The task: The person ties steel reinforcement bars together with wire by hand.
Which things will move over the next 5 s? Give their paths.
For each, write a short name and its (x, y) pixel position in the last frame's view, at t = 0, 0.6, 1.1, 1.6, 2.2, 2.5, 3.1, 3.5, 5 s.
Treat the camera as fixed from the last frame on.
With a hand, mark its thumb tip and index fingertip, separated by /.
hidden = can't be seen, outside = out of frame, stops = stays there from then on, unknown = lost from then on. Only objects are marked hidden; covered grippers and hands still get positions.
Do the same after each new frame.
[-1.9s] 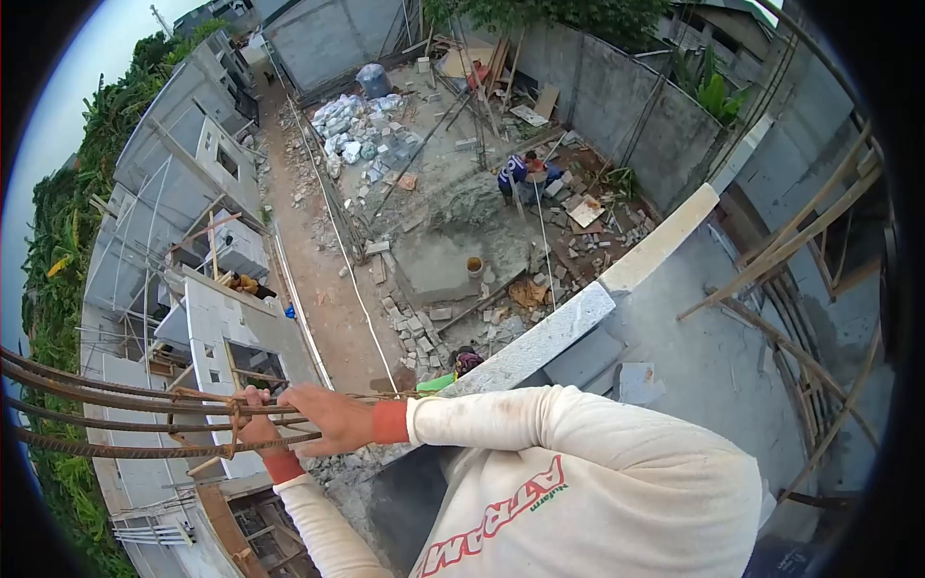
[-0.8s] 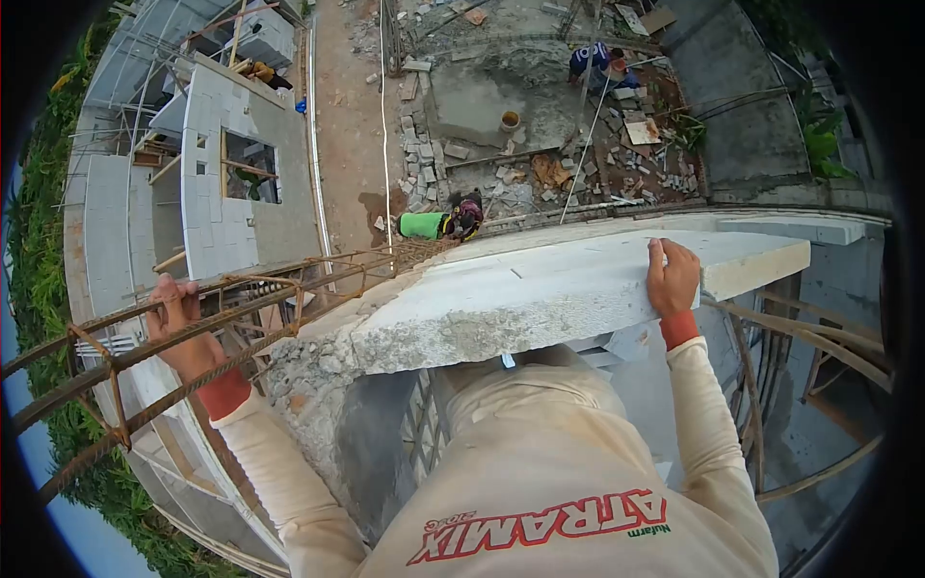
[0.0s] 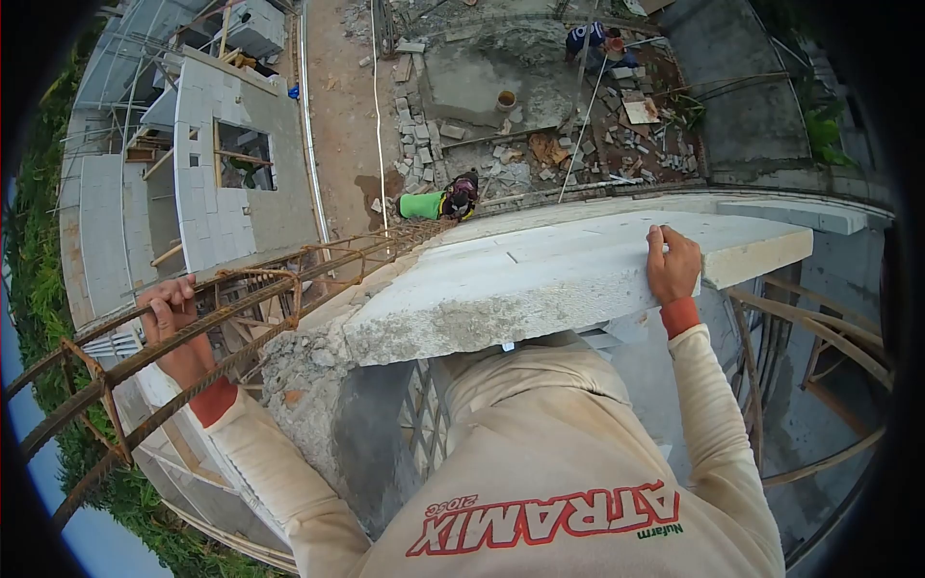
rusty steel rebar cage: (199, 327) (160, 316) (147, 273) (157, 320) (164, 323) (165, 325) (174, 350) (171, 390) (172, 390)
left hand: (153, 300)/(167, 299) (167, 300)/(176, 307) (163, 295)/(171, 299) (171, 297)/(179, 301) (187, 290)/(192, 288) (200, 298)/(203, 296) (152, 444)/(88, 338) (70, 444)/(75, 436) (93, 446)/(81, 443)
right hand: (654, 230)/(656, 236) (659, 234)/(659, 248) (657, 234)/(658, 250) (656, 230)/(658, 243) (648, 224)/(651, 229) (265, 355)/(223, 214) (201, 345)/(205, 305) (210, 380)/(204, 344) (199, 389)/(199, 353)

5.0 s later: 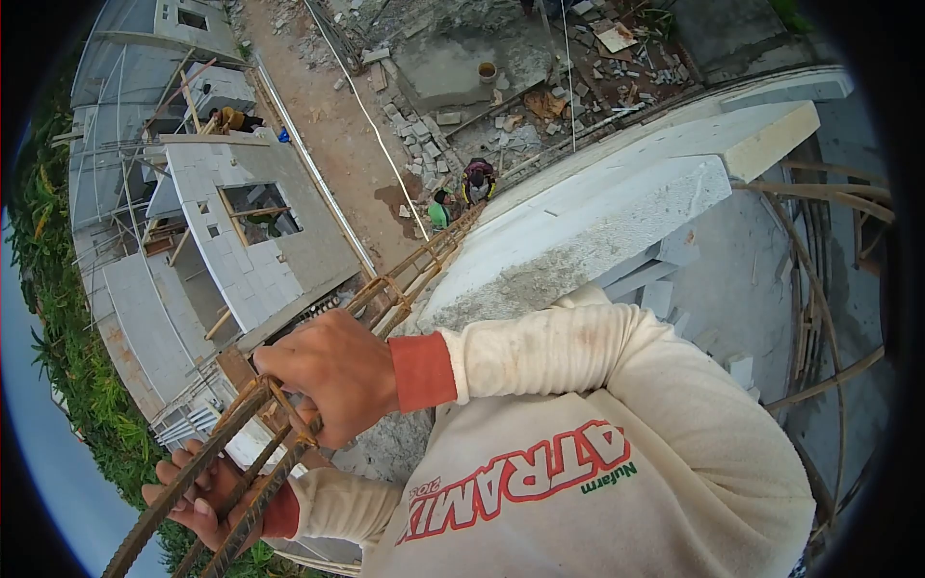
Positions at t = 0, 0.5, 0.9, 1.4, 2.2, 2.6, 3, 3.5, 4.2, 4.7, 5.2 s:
rusty steel rebar cage: (272, 423) (272, 427) (272, 424) (279, 428) (279, 429) (279, 428) (282, 430) (275, 422) (281, 428) (282, 426) (287, 434)
left hand: (201, 503)/(187, 504) (201, 504)/(189, 506) (199, 503)/(185, 504) (208, 499)/(181, 505) (202, 499)/(185, 500) (200, 501)/(184, 505) (203, 510)/(184, 508) (211, 513)/(186, 512) (210, 514)/(187, 511) (211, 516)/(188, 513) (211, 524)/(188, 517)

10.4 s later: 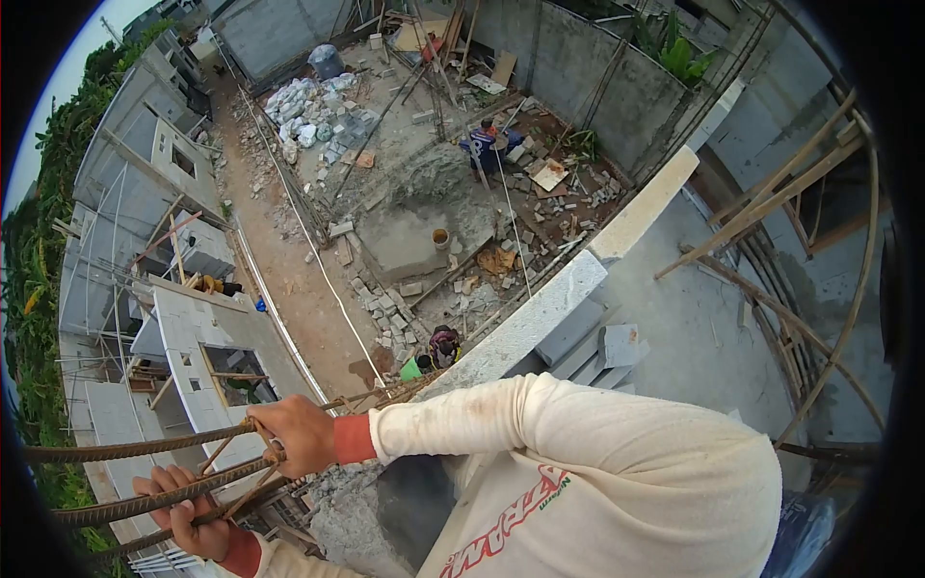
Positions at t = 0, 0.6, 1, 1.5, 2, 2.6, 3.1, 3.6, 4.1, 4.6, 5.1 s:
rusty steel rebar cage: (253, 465) (248, 462) (249, 455) (250, 459) (244, 443) (254, 442) (252, 444) (250, 435) (251, 438) (247, 435) (238, 443)
left hand: (181, 500)/(164, 492) (186, 503)/(164, 495) (187, 503)/(165, 496) (186, 502)/(167, 497) (187, 486)/(169, 483) (185, 477)/(167, 471) (182, 473)/(165, 467) (184, 473)/(165, 466) (184, 472)/(164, 465) (182, 475)/(163, 471) (181, 477)/(162, 474)
right hand: (271, 454)/(264, 426) (268, 454)/(256, 418) (267, 445)/(263, 424) (268, 443)/(269, 427) (264, 432)/(262, 415) (269, 432)/(276, 414) (271, 433)/(274, 411) (269, 426)/(272, 408) (269, 428)/(270, 408) (261, 432)/(257, 404) (258, 430)/(258, 410)

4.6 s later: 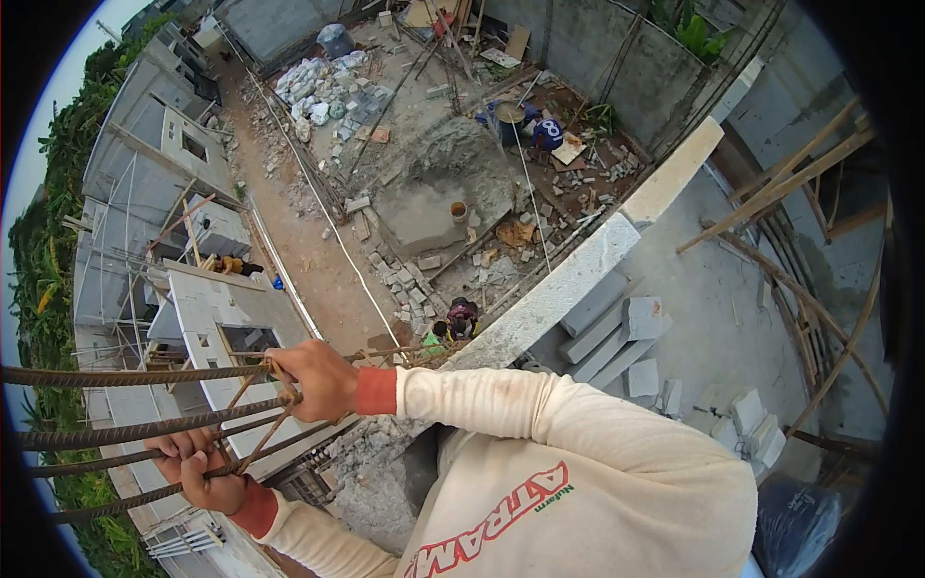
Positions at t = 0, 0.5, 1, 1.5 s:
rusty steel rebar cage: (267, 406) (258, 416) stops

